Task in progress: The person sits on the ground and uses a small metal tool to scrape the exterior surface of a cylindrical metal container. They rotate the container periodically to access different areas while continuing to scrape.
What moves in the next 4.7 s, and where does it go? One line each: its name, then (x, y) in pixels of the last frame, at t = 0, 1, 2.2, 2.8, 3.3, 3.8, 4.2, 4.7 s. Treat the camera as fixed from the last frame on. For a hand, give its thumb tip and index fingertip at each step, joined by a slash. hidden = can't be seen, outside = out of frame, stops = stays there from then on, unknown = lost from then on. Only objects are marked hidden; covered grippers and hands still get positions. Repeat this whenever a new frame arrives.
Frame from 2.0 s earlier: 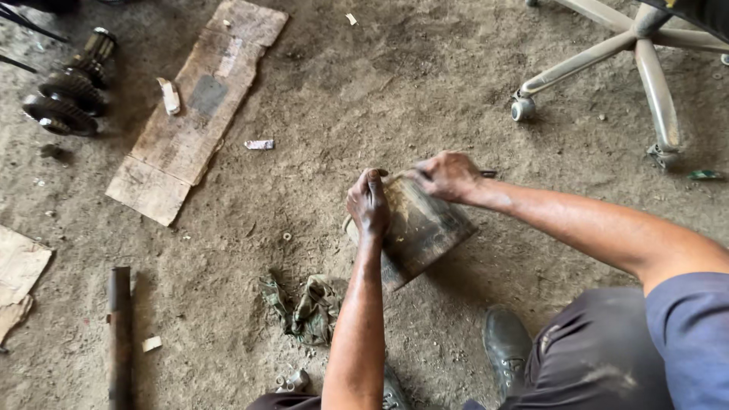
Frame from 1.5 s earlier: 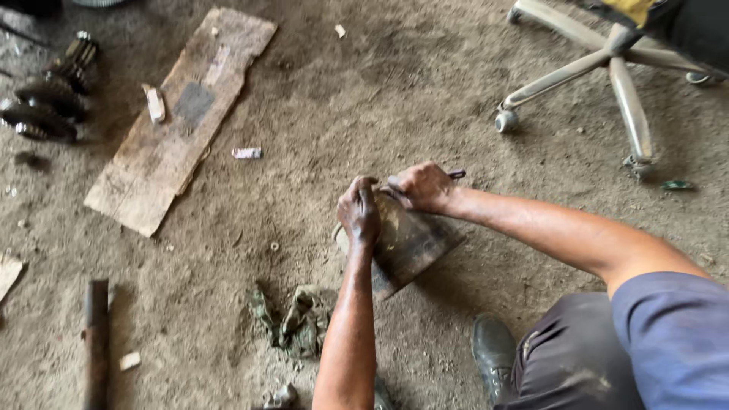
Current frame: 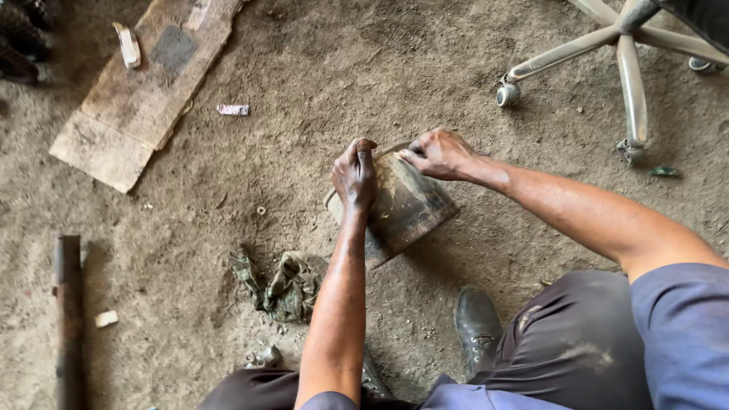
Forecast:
dirty cylindrical container: (396, 205) (397, 205) (408, 200) (431, 204) (418, 200) stops
small metal scraping knife: (415, 154) (414, 151) (410, 145) (434, 115) hidden hidden hidden (427, 145)
left hand: (362, 142)/(372, 147) (365, 141)/(375, 148) (371, 127)/(378, 132) (391, 47)/outside (427, 155)/outside (354, 137)/(251, 19) (413, 39)/outside (402, 104)/(396, 108)
right hand: (405, 157)/(412, 161) (397, 158)/(408, 161) (399, 149)/(413, 151) (413, 124)/(420, 123) (396, 160)/(400, 152) (398, 174)/(400, 159) (405, 168)/(410, 154) (414, 156)/(421, 160)

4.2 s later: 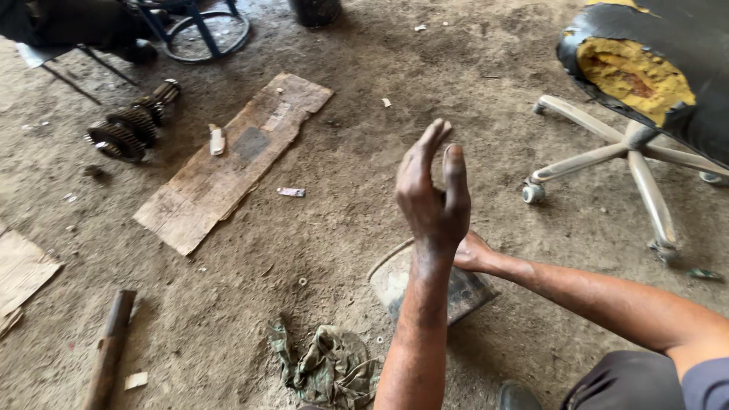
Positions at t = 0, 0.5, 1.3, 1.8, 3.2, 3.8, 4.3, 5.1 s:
dirty cylindrical container: (439, 285) (442, 284) (439, 284) (439, 281) (418, 282) stops
small metal scraping knife: hidden (449, 235) (452, 236) (450, 232) (465, 272) (456, 287) (443, 264) (440, 263)
left hand: (451, 150)/(440, 125) (432, 197)/(426, 200) (423, 208)/(420, 225) (418, 205)/(418, 219) (391, 224)/(391, 238) (395, 224)/(401, 235) (397, 235)/(398, 248) (400, 233)/(401, 246)
right hand: (430, 251)/(434, 240) (438, 243)/(443, 247) (436, 245)/(457, 249) (437, 242)/(448, 245) (445, 262)/(455, 276) (444, 285)/(458, 299) (434, 262)/(441, 273) (431, 257)/(441, 272)

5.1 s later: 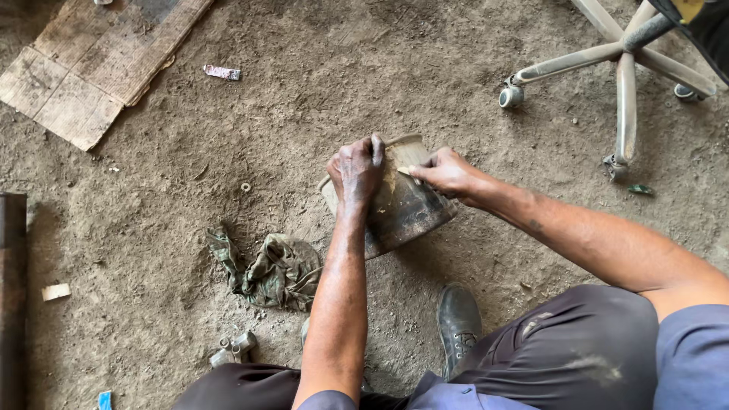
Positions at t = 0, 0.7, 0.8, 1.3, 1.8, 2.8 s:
small metal scraping knife: (417, 174) (408, 160) (414, 167) (408, 158) (415, 144) (403, 180)
right hand: (407, 167)/(416, 184) (400, 154)/(402, 168) (406, 163)/(411, 176) (399, 149)/(403, 163) (400, 142)/(403, 156) (400, 178)/(410, 197)

